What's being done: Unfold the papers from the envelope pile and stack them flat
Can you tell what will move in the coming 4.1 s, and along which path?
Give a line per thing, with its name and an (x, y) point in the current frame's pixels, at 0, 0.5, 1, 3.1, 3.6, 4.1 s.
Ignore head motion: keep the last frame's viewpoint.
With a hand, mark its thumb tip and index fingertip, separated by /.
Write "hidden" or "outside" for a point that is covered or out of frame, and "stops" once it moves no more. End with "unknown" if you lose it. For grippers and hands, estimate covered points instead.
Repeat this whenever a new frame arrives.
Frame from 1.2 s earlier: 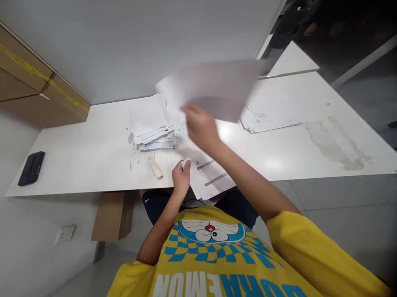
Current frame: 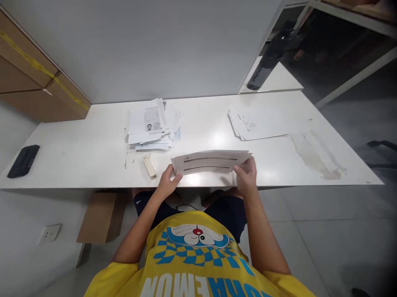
forms with two dark bars: (211, 162) (214, 162) (182, 187) hidden hidden (259, 120)
left hand: (182, 170)/(181, 164) (180, 176)/(182, 176) (142, 171)/(141, 166) (135, 164)/(143, 157) (131, 160)/(137, 158) (142, 144)/(146, 139)
right hand: (232, 163)/(236, 154) (226, 171)/(226, 168) (198, 183)/(196, 181) unknown

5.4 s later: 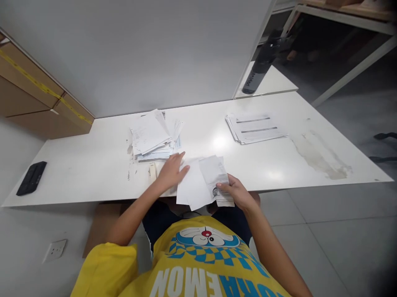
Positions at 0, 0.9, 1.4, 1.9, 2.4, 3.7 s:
papers with ID photo copy: (203, 181) (204, 177) (206, 181) (206, 174) (207, 172) (183, 206)
left hand: (187, 165)/(184, 153) (186, 175)/(171, 164) (189, 177)/(183, 164) (187, 170)/(173, 152) (183, 178)/(182, 175) (149, 174)/(150, 168)
right hand: (216, 183)/(214, 178) (216, 175)/(211, 169) (217, 171)/(214, 165) (225, 171)/(217, 169) (227, 173)/(228, 164) (193, 185)/(190, 185)

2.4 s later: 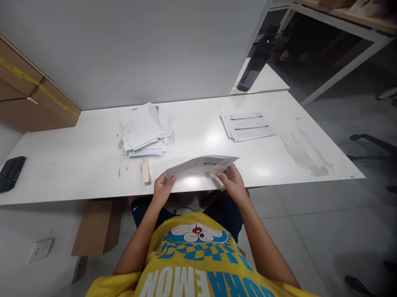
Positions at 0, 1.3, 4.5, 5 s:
papers with ID photo copy: (200, 170) (176, 203) (250, 128) (250, 128)
white forms with fine print: (143, 127) (143, 127) (140, 130) (157, 148)
left hand: (175, 175)/(174, 172) (139, 171)/(141, 165) (144, 147)/(148, 140) (164, 169)/(168, 164)
right hand: (219, 171)/(220, 161) (186, 183)/(183, 182) (249, 181)/(250, 175) (195, 189)/(189, 186)

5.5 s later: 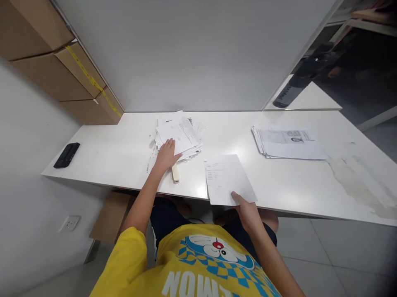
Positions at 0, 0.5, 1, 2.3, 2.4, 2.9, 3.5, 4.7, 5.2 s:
white forms with fine print: (228, 179) (226, 180) (235, 187) (248, 178) (235, 180) (205, 197) (207, 190) hidden (286, 142)
left hand: (180, 154)/(179, 145) (205, 181)/(211, 173) (226, 213)/(229, 194) (209, 186)/(208, 181) (197, 191)/(196, 182) (170, 183)/(169, 176) (178, 185)/(178, 172) stops
right hand: (232, 191)/(239, 183) (236, 197)/(236, 186) (239, 200)/(240, 190) (261, 187)/(259, 182) (255, 192)/(252, 189) (226, 195)/(225, 197) (228, 191)/(225, 189) unknown

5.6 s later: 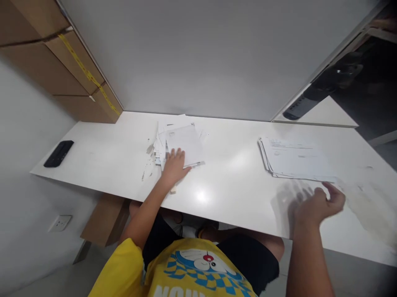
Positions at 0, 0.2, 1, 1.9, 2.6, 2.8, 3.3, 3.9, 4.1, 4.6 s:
papers with faint handwriting: (185, 146) (213, 168) (346, 209) (231, 198) (233, 218) (234, 214) (237, 211) (232, 208) (209, 226) (204, 216)
left hand: (191, 166)/(190, 157) (203, 183)/(209, 180) (190, 176)/(195, 176) (227, 239)/(238, 244) (211, 205)/(208, 186) (209, 198)/(204, 181) (199, 197)/(200, 192) (197, 200)/(196, 198) (164, 201)/(168, 200) (167, 186)/(170, 183)
right hand: (317, 194)/(320, 184) (262, 201)/(258, 197) (317, 242)/(331, 228) (229, 222)/(239, 203) (262, 231)/(252, 225) (256, 226)/(250, 216) (257, 212)/(256, 204) (257, 213)/(253, 209) (240, 222)/(238, 223) (231, 215)/(229, 215)

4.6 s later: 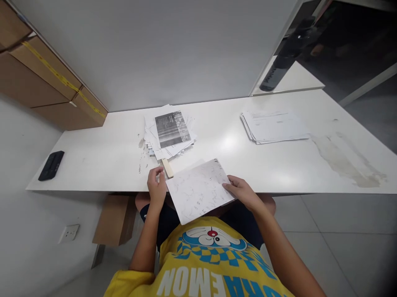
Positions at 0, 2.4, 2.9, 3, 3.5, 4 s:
papers with faint handwriting: (198, 190) (269, 126) stops
sheet with dark printed block: (172, 130) (172, 130) (172, 127) (178, 128) (186, 132) (216, 148)
left hand: (162, 172)/(163, 169) (174, 176)/(170, 163) (186, 146)/(182, 134) (188, 145)/(189, 137) (188, 151)/(195, 143) (205, 183)/(213, 173)
right hand: (222, 183)/(221, 185) (287, 133)/(295, 130) (278, 148)/(291, 138) (275, 155)/(286, 144) (249, 176)/(247, 168) (225, 164)/(226, 159)

